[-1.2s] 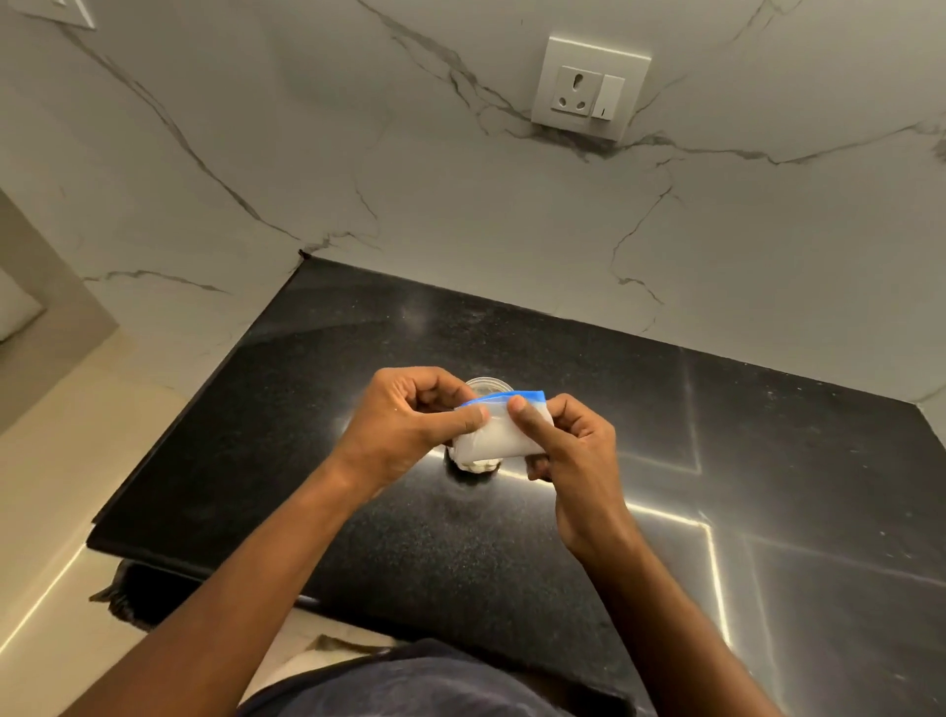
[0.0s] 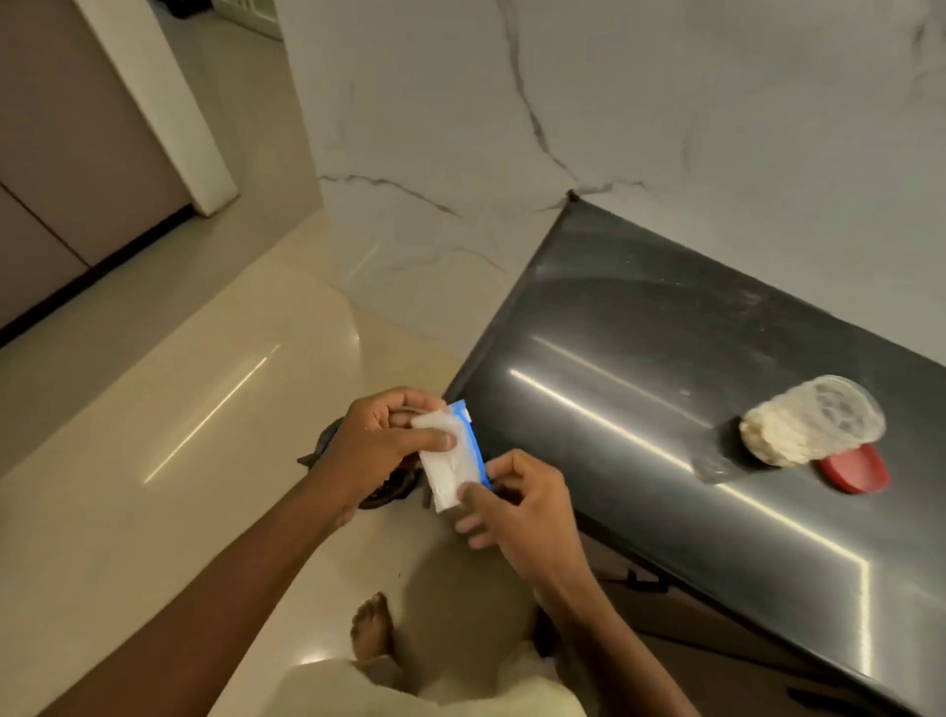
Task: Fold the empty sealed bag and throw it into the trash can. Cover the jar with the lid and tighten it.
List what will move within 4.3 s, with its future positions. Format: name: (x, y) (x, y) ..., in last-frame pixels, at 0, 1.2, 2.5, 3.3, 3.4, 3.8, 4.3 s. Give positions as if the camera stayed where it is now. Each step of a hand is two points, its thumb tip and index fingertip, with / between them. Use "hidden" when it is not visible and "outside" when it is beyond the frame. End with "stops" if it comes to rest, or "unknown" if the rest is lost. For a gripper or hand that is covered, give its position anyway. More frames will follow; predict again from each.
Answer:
clear zip bag with blue seal: (451, 457) (326, 460) (492, 472) hidden hidden hidden hidden
clear plastic jar with white contents: (810, 421) (810, 421) (810, 421) (834, 420) (831, 420) (812, 426) (821, 430)
red jar lid: (854, 467) (854, 467) (854, 467) (918, 426) outside (862, 407) (847, 413)
left hand: (448, 444)/(444, 415) (321, 472)/(317, 469) (681, 459)/(675, 423) (864, 464)/(832, 385) stops
right hand: (461, 487)/(474, 481) (369, 486)/(376, 470) (744, 489)/(759, 465) (892, 430)/(927, 397) outside (845, 432)/(855, 378) (859, 367)/(885, 397)

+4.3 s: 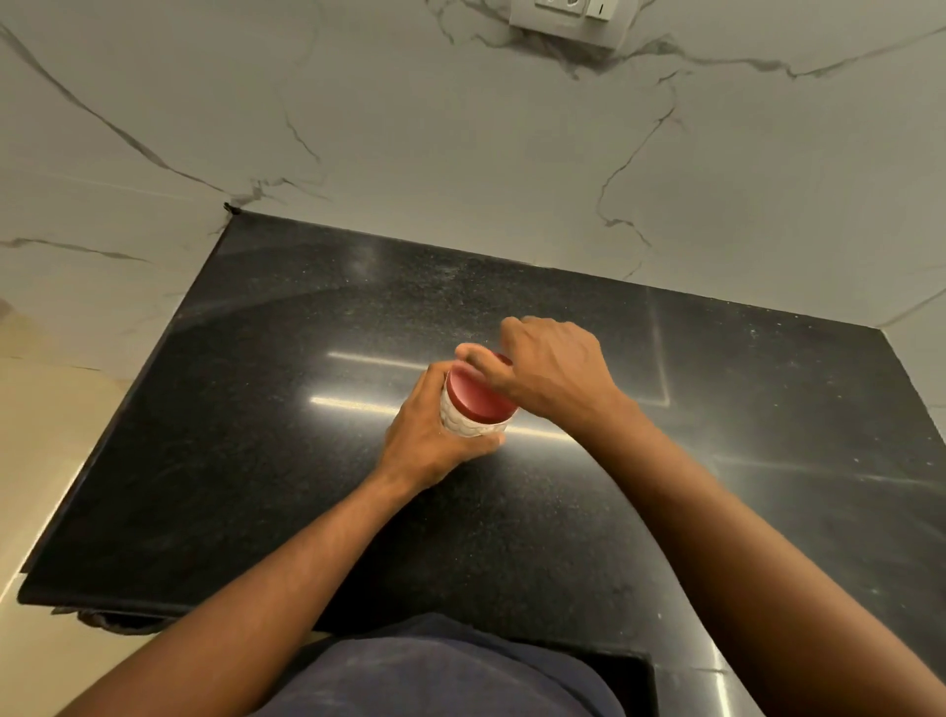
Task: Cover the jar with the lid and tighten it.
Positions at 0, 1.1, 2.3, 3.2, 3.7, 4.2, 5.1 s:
clear plastic jar with white contents: (470, 414) (462, 413) (463, 418) (465, 414) (458, 413) (459, 414) (448, 331)
red jar lid: (482, 390) (472, 385) (473, 399) (470, 385) (470, 396) (470, 389) (452, 296)
left hand: (508, 435)/(468, 365) (506, 438)/(469, 367) (505, 444)/(467, 365) (506, 442)/(467, 375) (502, 442)/(464, 362) (501, 438)/(467, 364) (448, 363)/(431, 299)
right hand: (462, 346)/(514, 361) (443, 421)/(452, 362) (480, 422)/(428, 384) (445, 400)/(491, 384) (465, 430)/(439, 353) (431, 428)/(467, 333) (421, 344)/(467, 302)

